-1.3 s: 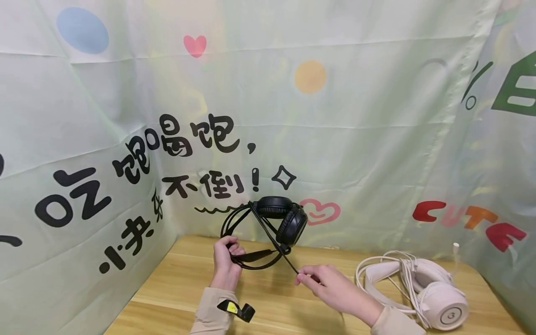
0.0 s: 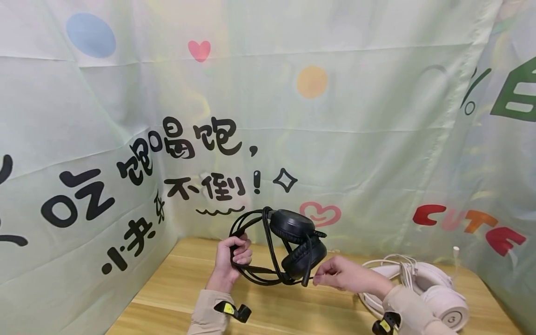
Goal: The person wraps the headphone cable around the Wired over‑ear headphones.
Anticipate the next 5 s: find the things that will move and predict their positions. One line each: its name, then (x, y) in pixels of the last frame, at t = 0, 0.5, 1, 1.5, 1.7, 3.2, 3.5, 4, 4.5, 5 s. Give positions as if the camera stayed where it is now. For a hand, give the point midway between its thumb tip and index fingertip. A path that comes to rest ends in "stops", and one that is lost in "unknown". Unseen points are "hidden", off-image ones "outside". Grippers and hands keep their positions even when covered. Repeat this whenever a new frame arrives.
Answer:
black wired over-ear headphones: (280, 246) (283, 254) (285, 264) (288, 271) (289, 275) (297, 287) stops
left hand: (244, 246) (249, 247) (252, 249) (255, 253) (256, 254) (265, 258) (266, 259) stops
right hand: (321, 286) (334, 283) (341, 274) (342, 267) (342, 265) (319, 239) (313, 233) (312, 230) (309, 236) (306, 245)

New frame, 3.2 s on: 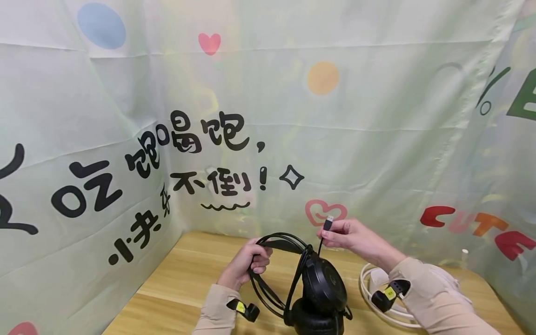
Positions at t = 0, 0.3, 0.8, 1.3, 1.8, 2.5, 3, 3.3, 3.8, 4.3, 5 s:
black wired over-ear headphones: (302, 285) (303, 285) (303, 285) (305, 286) (303, 287) (302, 289) (302, 286) (302, 286) (302, 284) (300, 282) (277, 273)
left hand: (271, 255) (271, 256) (273, 256) (274, 257) (274, 258) (276, 257) (276, 257) (276, 257) (279, 256) (273, 255) (249, 258)
right hand: (326, 238) (320, 232) (318, 229) (315, 234) (312, 243) (310, 248) (308, 243) (305, 242) (305, 242) (315, 237) (331, 242)

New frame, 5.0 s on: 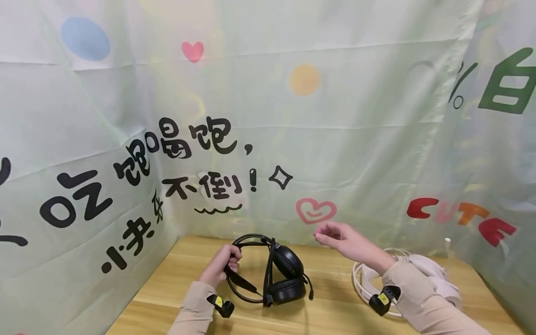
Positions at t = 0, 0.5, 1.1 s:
left hand: (242, 258) (236, 263) (236, 272)
right hand: (319, 238) (329, 244) (334, 252)

